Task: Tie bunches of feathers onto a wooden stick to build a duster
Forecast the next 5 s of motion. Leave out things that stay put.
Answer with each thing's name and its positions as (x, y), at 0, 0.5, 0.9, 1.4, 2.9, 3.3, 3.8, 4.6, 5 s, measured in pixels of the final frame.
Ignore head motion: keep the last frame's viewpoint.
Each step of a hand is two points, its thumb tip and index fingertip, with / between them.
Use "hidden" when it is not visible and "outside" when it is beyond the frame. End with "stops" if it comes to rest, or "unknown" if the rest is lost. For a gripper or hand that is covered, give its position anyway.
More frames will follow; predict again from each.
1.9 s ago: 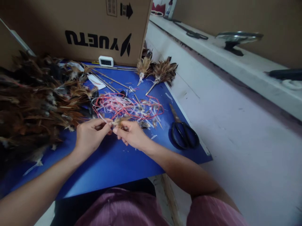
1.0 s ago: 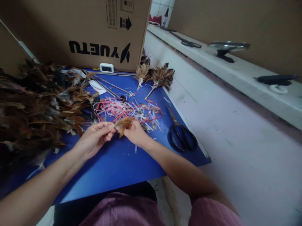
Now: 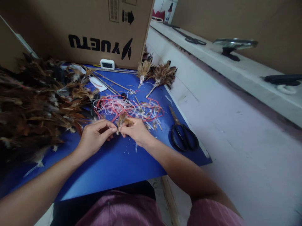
small brown feather bunch: (121, 122) (120, 125) (120, 128) (120, 125) (119, 126) (118, 125) (119, 125) (119, 128) (117, 133)
right hand: (119, 130)/(123, 129) (119, 134)/(124, 131) (119, 135)/(123, 134) (119, 129)/(123, 131) (125, 133)/(121, 130) (122, 133)/(121, 132) (124, 132)/(124, 134) (123, 132)/(123, 134) (121, 133)/(120, 135)

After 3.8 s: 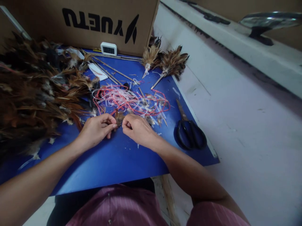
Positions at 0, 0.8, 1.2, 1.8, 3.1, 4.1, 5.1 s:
small brown feather bunch: (119, 119) (119, 121) (118, 127) (121, 123) (121, 127) (119, 129) (125, 128)
left hand: (117, 125)/(115, 126) (117, 126)/(115, 126) (117, 127)/(118, 128) (118, 127)/(116, 128) (121, 127)/(119, 130) (119, 125)/(115, 127) (120, 128)/(117, 129)
right hand: (125, 126)/(125, 128) (125, 126)/(124, 128) (122, 127)/(121, 129) (121, 126)/(118, 123) (121, 123)/(122, 124) (121, 126)/(118, 130) (121, 127)/(120, 132)

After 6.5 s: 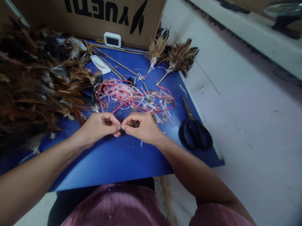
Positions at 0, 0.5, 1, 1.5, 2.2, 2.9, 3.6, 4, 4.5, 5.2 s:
small brown feather bunch: (130, 125) (131, 124) (131, 124) (131, 123) (130, 117) (130, 118) (130, 116) (130, 115) (130, 115) (120, 109)
left hand: (123, 128)/(119, 128) (125, 127)/(122, 127) (124, 128)/(119, 127) (121, 124)/(119, 124) (121, 122)/(117, 121) (121, 123)/(118, 120) (123, 122)/(117, 120) (124, 122)/(118, 120) (122, 118)/(116, 117) (119, 116)/(115, 116)
right hand: (124, 127)/(122, 127) (125, 126)/(124, 126) (124, 126)/(125, 125) (131, 111)/(125, 113) (122, 123)/(127, 128) (125, 123)/(124, 125) (123, 121)/(124, 123) (125, 123)/(125, 123) (127, 122)/(129, 125) (130, 121)/(130, 122)

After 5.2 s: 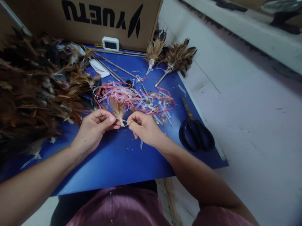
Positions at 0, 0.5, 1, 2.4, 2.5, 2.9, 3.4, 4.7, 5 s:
wooden stick: hidden hidden hidden hidden hidden hidden hidden outside (115, 51)
left hand: (117, 118)/(114, 119) (117, 118)/(113, 119) (122, 126)/(118, 123) (113, 67)/(118, 68) (113, 67)/(118, 69) (112, 63)/(112, 66) (113, 48)/(113, 47) outside (79, 41)/(58, 29)
right hand: (129, 123)/(129, 125) (130, 124)/(129, 126) (125, 127)/(123, 127) (123, 131)/(123, 132) (124, 131)/(123, 132) (124, 132)/(124, 132) (125, 131)/(124, 132) (127, 119)/(124, 117) (151, 93)/(147, 88)

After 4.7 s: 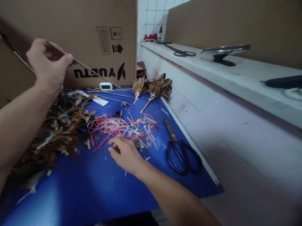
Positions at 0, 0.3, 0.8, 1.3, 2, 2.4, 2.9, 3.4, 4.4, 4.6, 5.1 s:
wooden stick: (83, 65) (98, 102) (117, 136) (49, 105) (26, 104) (43, 112) (58, 121) (82, 131) (72, 182) (73, 183) (69, 189)
tangle of red and white strings: (116, 127) (116, 127) (116, 127) (108, 126) (125, 112) (130, 116) stops
black feather bunch: hidden hidden (84, 133) (84, 133) (84, 133) (85, 129) (82, 132) (102, 109) (91, 110) (86, 109) (85, 117)
left hand: (74, 59)/(60, 50) (74, 104)/(63, 101) (82, 174)/(89, 165) (60, 132)/(65, 131) (45, 132)/(51, 129) (55, 133)/(58, 129) (65, 133)/(66, 129) (82, 141)/(86, 136) (84, 128)/(90, 132) (87, 132)/(90, 134) (88, 135)/(91, 141)
right hand: (111, 148)/(109, 145) (124, 126)/(126, 120) (127, 124)/(124, 128) (107, 142)/(104, 129) (121, 115)/(120, 112) (89, 145)/(92, 141) (103, 145)/(104, 146) (101, 129)/(106, 128) (83, 128)/(86, 128) (84, 127)/(88, 130) (83, 131)/(88, 135)

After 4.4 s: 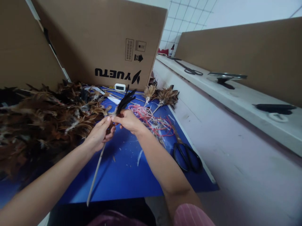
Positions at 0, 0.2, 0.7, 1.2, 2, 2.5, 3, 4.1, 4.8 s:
wooden stick: (100, 160) (99, 162) (97, 165) (94, 168) (95, 173) (95, 172) (94, 176) stops
black feather bunch: (124, 104) (119, 103) (117, 108) (115, 110) (120, 110) (118, 111) hidden (115, 122) (114, 124)
brown and dark feather bunch: hidden hidden hidden hidden hidden (83, 98) hidden (80, 85) (81, 90)
left hand: (113, 117)/(115, 122) (113, 122)/(113, 124) (114, 125)/(114, 130) (114, 125)/(111, 133) (117, 134)/(113, 139) (117, 135)/(113, 140) (118, 131)/(115, 138) (119, 131)/(120, 134) (120, 131)/(121, 135)
right hand: (110, 118)/(113, 119) (110, 118)/(114, 121) (108, 121)/(112, 125) (110, 120)/(113, 124) (86, 104)/(84, 104) (83, 112)/(88, 111) unknown

